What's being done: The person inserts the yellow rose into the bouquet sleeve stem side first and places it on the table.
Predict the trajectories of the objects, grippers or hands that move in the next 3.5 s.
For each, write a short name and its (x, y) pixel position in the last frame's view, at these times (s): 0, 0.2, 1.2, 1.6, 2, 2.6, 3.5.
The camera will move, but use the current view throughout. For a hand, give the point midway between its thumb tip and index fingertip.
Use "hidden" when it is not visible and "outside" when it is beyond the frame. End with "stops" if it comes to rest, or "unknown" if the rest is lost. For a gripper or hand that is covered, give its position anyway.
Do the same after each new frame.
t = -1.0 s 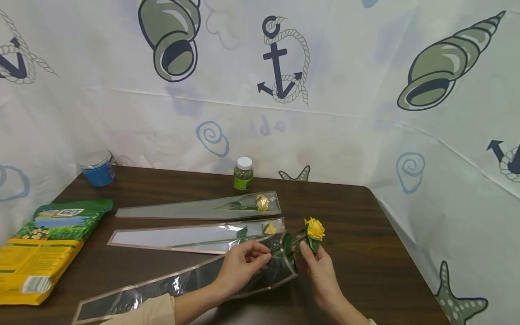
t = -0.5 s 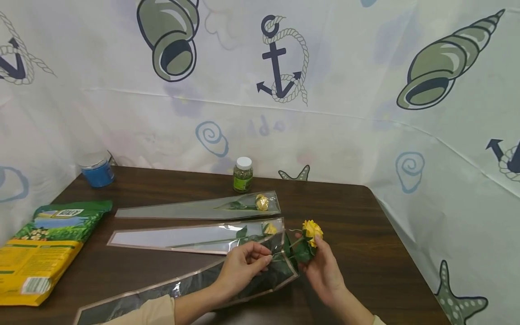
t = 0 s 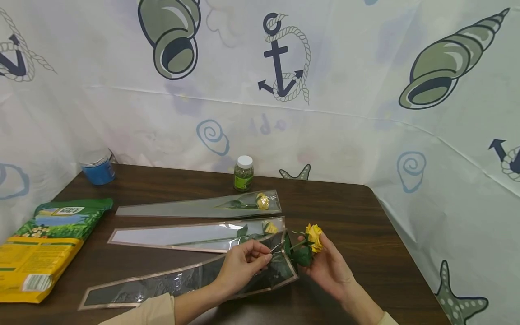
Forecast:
yellow rose: (312, 238) (312, 238) (292, 252) (289, 257) (274, 272) (269, 281) (269, 286)
left hand: (264, 255) (264, 254) (265, 253) (266, 253) (268, 258) (264, 264) (237, 284)
right hand: (307, 232) (304, 234) (290, 248) (289, 253) (277, 271) (274, 279) (285, 302)

